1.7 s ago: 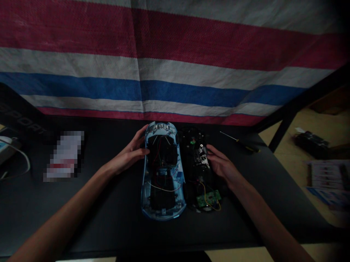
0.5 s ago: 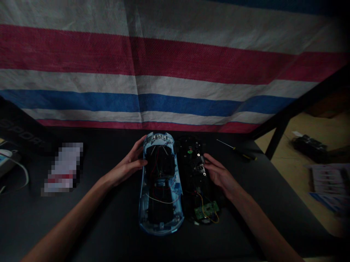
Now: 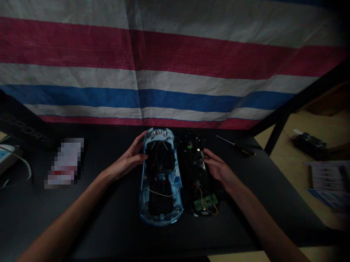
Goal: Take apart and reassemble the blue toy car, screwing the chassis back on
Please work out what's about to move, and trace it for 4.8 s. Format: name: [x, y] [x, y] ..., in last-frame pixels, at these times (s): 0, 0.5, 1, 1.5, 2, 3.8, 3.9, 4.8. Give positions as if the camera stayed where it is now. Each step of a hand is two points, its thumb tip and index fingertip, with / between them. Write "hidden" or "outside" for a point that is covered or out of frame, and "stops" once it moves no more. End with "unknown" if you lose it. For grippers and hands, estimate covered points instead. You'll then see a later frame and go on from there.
black toy car chassis: [197, 173] [198, 174] [197, 174] [197, 174] [198, 173] [212, 176] [210, 176] [206, 166]
right hand: [203, 160]/[202, 150] [203, 160]/[203, 150] [203, 160]/[203, 150] [203, 160]/[203, 150] [204, 160]/[202, 150] [230, 169]/[214, 161] [224, 167]/[209, 159] [221, 149]/[202, 147]

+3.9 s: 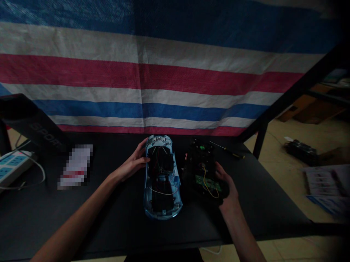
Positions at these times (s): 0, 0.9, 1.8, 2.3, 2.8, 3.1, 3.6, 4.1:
black toy car chassis: [205, 175] [201, 166] [168, 187] [168, 186] [167, 183] [166, 183] [164, 185] [165, 178]
blue toy car body shell: [162, 177] [162, 177] [149, 182] [149, 182] [149, 180] [149, 181] [149, 181] [147, 179]
left hand: [150, 159]/[150, 139] [150, 159]/[149, 139] [151, 160]/[149, 139] [150, 160]/[149, 139] [148, 151]/[149, 139] [148, 154]/[149, 139] [150, 158]/[150, 139] [150, 160]/[149, 139]
right hand: [216, 166]/[204, 161] [212, 149]/[197, 150] [149, 165]/[163, 141] [150, 164]/[161, 145] [151, 163]/[162, 143] [149, 163]/[162, 144] [149, 162]/[162, 145] [172, 155]/[167, 142]

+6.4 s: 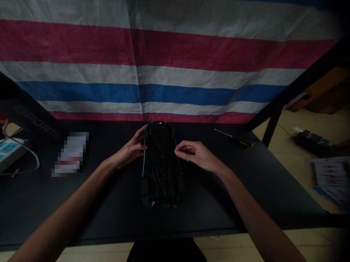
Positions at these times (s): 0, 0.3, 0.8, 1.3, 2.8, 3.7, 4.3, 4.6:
right hand: [176, 155]/[175, 154] [177, 154]/[176, 151] [180, 152]/[176, 145] [187, 146]/[197, 135] [182, 140]/[169, 128] [179, 141]/[173, 139] [180, 136]/[177, 139] [178, 142]/[172, 141]

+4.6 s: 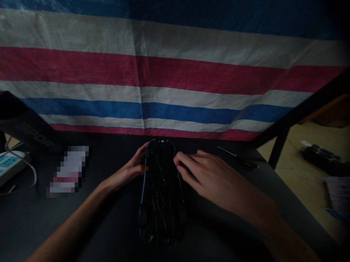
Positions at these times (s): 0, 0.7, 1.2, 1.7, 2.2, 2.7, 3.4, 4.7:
right hand: [180, 170]/[174, 167] [183, 166]/[178, 165] [184, 167]/[180, 167] [182, 169]/[180, 166] [183, 170]/[182, 170] [180, 168]/[186, 169] [195, 143]/[196, 156] [203, 167]/[200, 167]

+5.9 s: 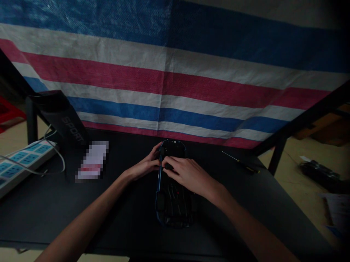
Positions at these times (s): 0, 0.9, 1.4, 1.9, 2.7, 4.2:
right hand: [165, 170]/[163, 169] [169, 161]/[166, 161] [169, 155]/[168, 154] [167, 157]/[164, 157] [164, 161]/[162, 158] [164, 159]/[162, 157]

